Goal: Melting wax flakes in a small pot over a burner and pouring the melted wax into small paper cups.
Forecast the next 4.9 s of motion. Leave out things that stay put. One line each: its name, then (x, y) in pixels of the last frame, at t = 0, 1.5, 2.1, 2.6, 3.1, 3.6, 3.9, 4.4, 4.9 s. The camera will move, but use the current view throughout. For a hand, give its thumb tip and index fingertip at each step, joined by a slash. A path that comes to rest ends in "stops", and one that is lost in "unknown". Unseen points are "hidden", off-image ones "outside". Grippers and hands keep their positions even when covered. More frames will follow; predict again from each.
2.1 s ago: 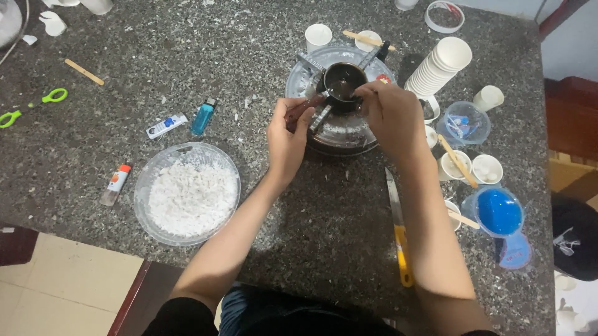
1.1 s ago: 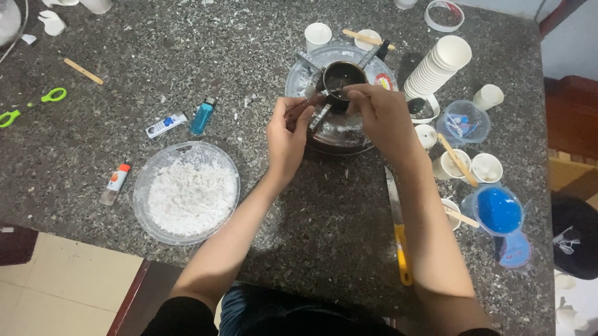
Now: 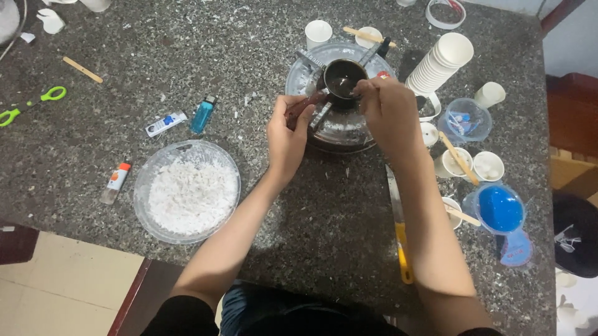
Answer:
metal spoon: (353, 91) (359, 89) (346, 90) (350, 86) (354, 83) (367, 95) stops
left hand: (311, 105)/(305, 101) (311, 104)/(305, 100) (310, 107)/(305, 103) (312, 106)/(306, 101) (311, 105)/(301, 96) (308, 105)/(292, 93) (311, 107)/(291, 92) (311, 116)/(270, 87) (313, 123)/(285, 97)
right hand: (365, 79)/(356, 90) (366, 80)/(360, 88) (359, 84)/(349, 95) (362, 81)/(353, 91) (363, 85)/(353, 83) (365, 108)/(372, 78) (393, 87)/(395, 77) (526, 46)/(513, 46) (443, 67)/(469, 28)

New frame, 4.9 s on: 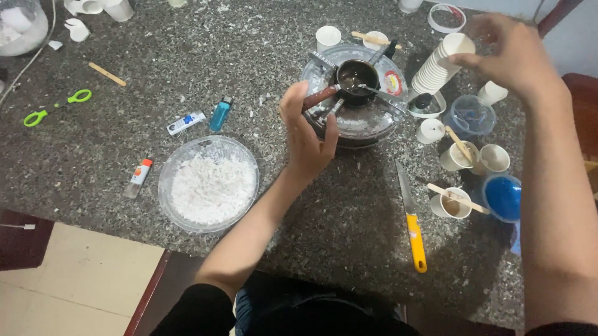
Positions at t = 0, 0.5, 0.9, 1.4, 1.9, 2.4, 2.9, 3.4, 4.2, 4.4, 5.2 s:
white paper cup: (458, 48) (459, 47) (461, 46) (463, 44) (495, 15) (395, 145) (383, 200) (371, 215) stops
left hand: (331, 113)/(306, 88) (331, 113)/(312, 88) (330, 113)/(314, 88) (331, 113)/(316, 88) (330, 113)/(316, 88) (397, 164)/(382, 123) (386, 228)/(378, 187) (374, 233)/(368, 198) (350, 205)/(342, 170) (349, 204)/(344, 171) (340, 200)/(340, 175)
right hand: (449, 62)/(472, 27) (454, 66)/(477, 19) (454, 65)/(478, 15) (451, 64)/(473, 28) (487, 36)/outside (396, 176)/(419, 98) (480, 145)/(492, 104) (494, 50)/(495, 28) (457, 104)/(455, 106) (455, 114)/(453, 113) (500, 88)/(500, 91)

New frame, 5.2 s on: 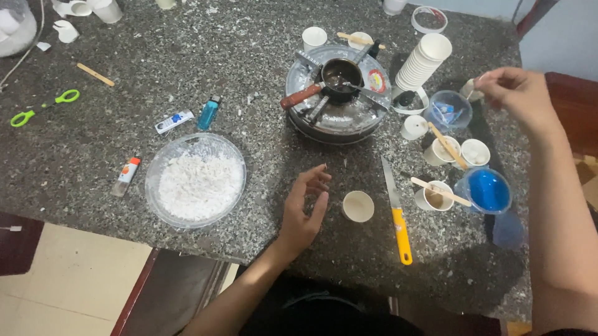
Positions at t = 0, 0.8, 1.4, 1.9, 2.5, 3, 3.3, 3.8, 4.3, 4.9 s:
white paper cup: (357, 206) (357, 206) (357, 206) (357, 206) (357, 206) (366, 188) (379, 166) stops
candle wick with metal tab: (470, 92) (467, 97) (464, 101) (413, 157) (409, 177) (398, 169) (388, 165) (382, 170) stops
left hand: (325, 192)/(325, 168) (322, 188)/(323, 166) (338, 187)/(342, 171) (397, 174)/(397, 164) (387, 188)/(388, 186) (371, 209)/(372, 165) (382, 184)/(378, 144) (383, 181)/(378, 142) (385, 188)/(379, 140) (388, 187)/(380, 152)
right hand: (478, 84)/(477, 86) (437, 109)/(437, 107) (482, 87)/(479, 92) (429, 138)/(421, 137) (429, 159)/(428, 164) (412, 162)/(412, 163) (395, 158)/(395, 156) (383, 163)/(386, 159) (387, 163)/(389, 160) (412, 152)/(416, 142)

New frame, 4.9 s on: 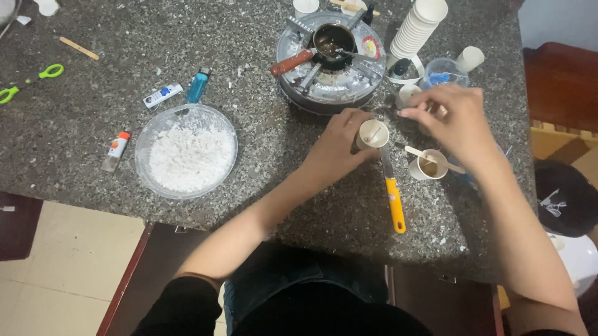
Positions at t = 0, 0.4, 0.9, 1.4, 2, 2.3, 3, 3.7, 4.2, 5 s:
small metal pot with wooden handle: (332, 45) (332, 46) (330, 38) (338, 31) (356, 85) (358, 91) (357, 94) (369, 100) (373, 100) (383, 99)
metal spoon: (355, 55) (355, 55) (350, 52) (370, 45) (401, 92) (397, 104) (377, 107) (415, 118) (423, 121) (430, 118)
left hand: (380, 153)/(373, 118) (297, 53)/(280, 43) (288, 49)/(296, 55) (293, 60)/(295, 53) (314, 111)/(311, 101) (314, 116)/(313, 105) (311, 118)/(310, 109) (332, 123)/(329, 112) (335, 124)/(334, 111) (339, 129)/(340, 112)
right hand: (405, 115)/(409, 106) (406, 67)/(412, 74) (358, 44)/(371, 81) (387, 50)/(390, 71) (426, 108)/(422, 118) (419, 110)/(417, 115) (397, 107)/(399, 112) (446, 119)/(439, 129) (456, 122)/(448, 132) (460, 125)/(454, 122)

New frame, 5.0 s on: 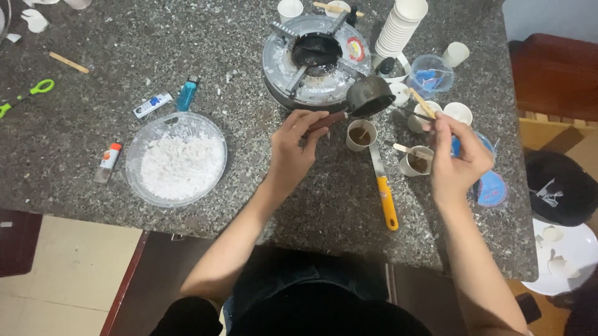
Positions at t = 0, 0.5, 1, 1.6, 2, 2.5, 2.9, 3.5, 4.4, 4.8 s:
small metal pot with wooden handle: (368, 96) (376, 95) (376, 96) (371, 84) (327, 62) (308, 34) (314, 43) (314, 41) (310, 28) (310, 28)
metal spoon: (412, 113) (407, 131) (414, 133) (413, 126) (407, 75) (333, 43) (315, 50) stops
white paper cup: (361, 134) (361, 134) (361, 134) (361, 134) (361, 134) (361, 134) (361, 134) (361, 134) (360, 130) (378, 108)
left hand: (324, 128)/(325, 112) (324, 128)/(329, 112) (326, 130)/(328, 114) (324, 120)/(323, 102) (288, 92)/(286, 82) (270, 51)/(269, 46) (277, 52)/(275, 54) (281, 74)/(267, 60) (269, 118)/(264, 92) (267, 115)/(257, 94)
right hand: (443, 118)/(437, 116) (437, 130)/(433, 126) (448, 131)/(443, 129) (448, 132)/(441, 129) (454, 80)/(443, 78) (364, 37)/(356, 31) (415, 57)/(405, 48) (420, 82)/(415, 70) (359, 149)/(360, 104) (374, 127)/(381, 83)

